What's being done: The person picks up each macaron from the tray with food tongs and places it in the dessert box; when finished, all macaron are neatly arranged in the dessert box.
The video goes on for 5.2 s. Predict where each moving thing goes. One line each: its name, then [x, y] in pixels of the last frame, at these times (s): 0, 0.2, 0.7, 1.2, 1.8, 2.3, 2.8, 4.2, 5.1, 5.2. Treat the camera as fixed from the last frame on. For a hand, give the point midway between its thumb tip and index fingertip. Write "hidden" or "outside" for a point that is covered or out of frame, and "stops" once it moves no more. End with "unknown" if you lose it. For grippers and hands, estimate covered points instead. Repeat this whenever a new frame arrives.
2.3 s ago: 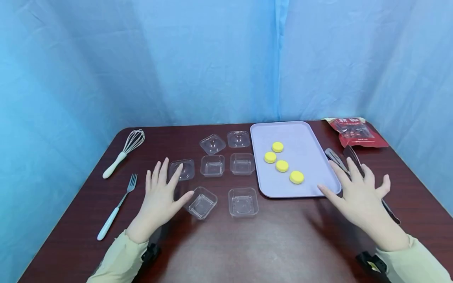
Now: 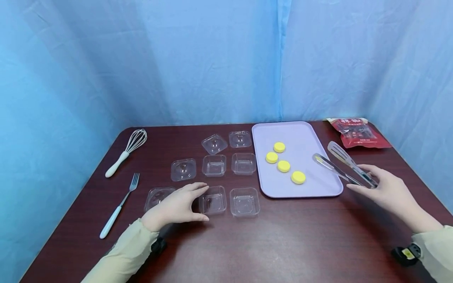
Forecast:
metal food tongs: [355, 173] [349, 175] [341, 181] [337, 183] [333, 184] [331, 183] [327, 179] [265, 189] [245, 198] [246, 198]
yellow macaron: [298, 178] [298, 178] [298, 178] [298, 178] [298, 178] [298, 175] [290, 168] [230, 188] [213, 201] [213, 201]
right hand: [353, 176] [347, 178] [338, 185] [335, 185] [334, 185] [334, 183] [327, 179] [269, 186] [249, 195] [249, 195]

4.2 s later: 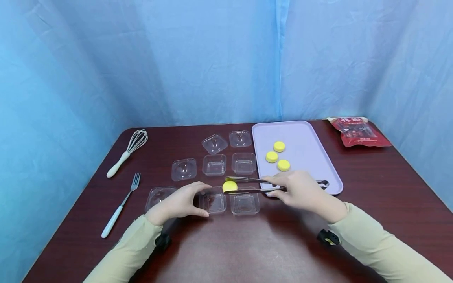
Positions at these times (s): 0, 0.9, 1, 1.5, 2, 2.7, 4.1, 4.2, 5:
metal food tongs: [263, 186] [243, 196] [244, 196] [245, 196] [254, 192] [296, 174] [318, 172] stops
yellow macaron: [230, 187] [214, 200] [213, 200] [214, 202] stops
left hand: [215, 200] [215, 200] [216, 200] [216, 200] [216, 200] [216, 200] [216, 200] [216, 200] [234, 191]
right hand: [268, 185] [249, 194] [249, 194] [249, 194] [255, 189] [296, 175] [319, 174] stops

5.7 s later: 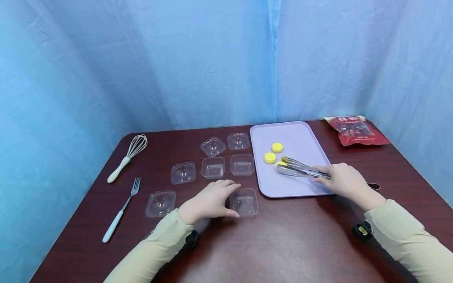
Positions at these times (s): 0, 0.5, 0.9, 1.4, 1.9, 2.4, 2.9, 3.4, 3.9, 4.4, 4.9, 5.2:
metal food tongs: [313, 172] [312, 168] [312, 167] [307, 172] [293, 185] [285, 196] [281, 198] [281, 198] [283, 194] [290, 179] [300, 162] [301, 161]
yellow macaron: [282, 166] [280, 161] [277, 158] [267, 165] [255, 181] [248, 195] [246, 199] [246, 205] stops
right hand: [316, 174] [316, 171] [315, 168] [308, 173] [297, 185] [289, 196] [285, 198] [286, 197] [285, 194] [293, 180] [303, 164] [304, 162]

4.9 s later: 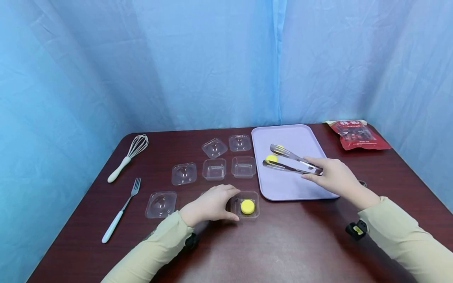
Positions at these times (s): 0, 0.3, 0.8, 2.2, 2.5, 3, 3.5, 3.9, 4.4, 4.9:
metal food tongs: [302, 165] [303, 164] [301, 166] [299, 167] [300, 167] [299, 167] [300, 167] [299, 163] [291, 161] [278, 161]
yellow macaron: [272, 160] [272, 160] [272, 160] [271, 161] [271, 161] [271, 161] [270, 162] [270, 157] [259, 155] [245, 154]
right hand: [305, 167] [305, 165] [303, 168] [303, 171] [303, 171] [303, 170] [304, 170] [304, 165] [295, 162] [281, 161]

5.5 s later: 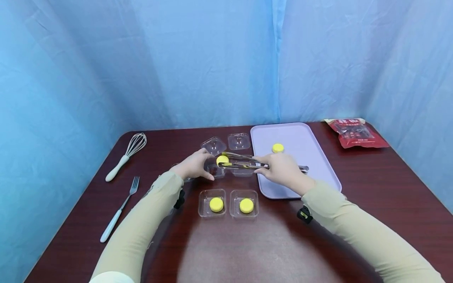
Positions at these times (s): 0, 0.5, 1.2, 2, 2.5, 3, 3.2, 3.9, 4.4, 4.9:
metal food tongs: [253, 164] [244, 167] [244, 167] [264, 161] [285, 155] [295, 152] [297, 152] [301, 155] stops
yellow macaron: [223, 161] [216, 167] [216, 173] stops
left hand: [219, 167] [219, 167] [219, 168] [219, 168] [219, 167] [219, 167] [220, 167] [221, 168] [225, 165] [239, 162]
right hand: [256, 164] [248, 167] [248, 167] [266, 162] [288, 156] [298, 154] [299, 154] [303, 156] stops

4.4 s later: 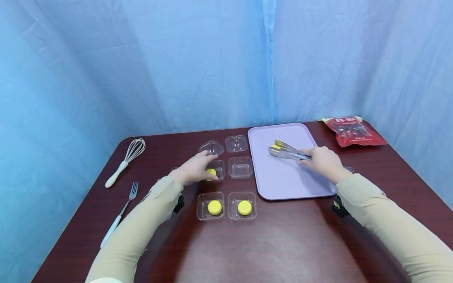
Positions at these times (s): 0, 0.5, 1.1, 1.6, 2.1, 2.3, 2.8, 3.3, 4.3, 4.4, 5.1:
metal food tongs: [297, 155] [297, 155] [297, 155] [297, 154] [296, 156] [292, 156] [283, 159] [275, 165] [269, 169] [270, 169] [266, 170]
yellow macaron: [275, 148] [275, 148] [275, 148] [274, 148] [268, 149] [264, 149] [255, 153] [244, 160] [242, 167] [241, 167] [238, 168]
left hand: [222, 167] [237, 164] [240, 167] stops
right hand: [302, 157] [302, 158] [301, 157] [301, 157] [299, 157] [296, 158] [287, 161] [276, 166] [273, 169] stops

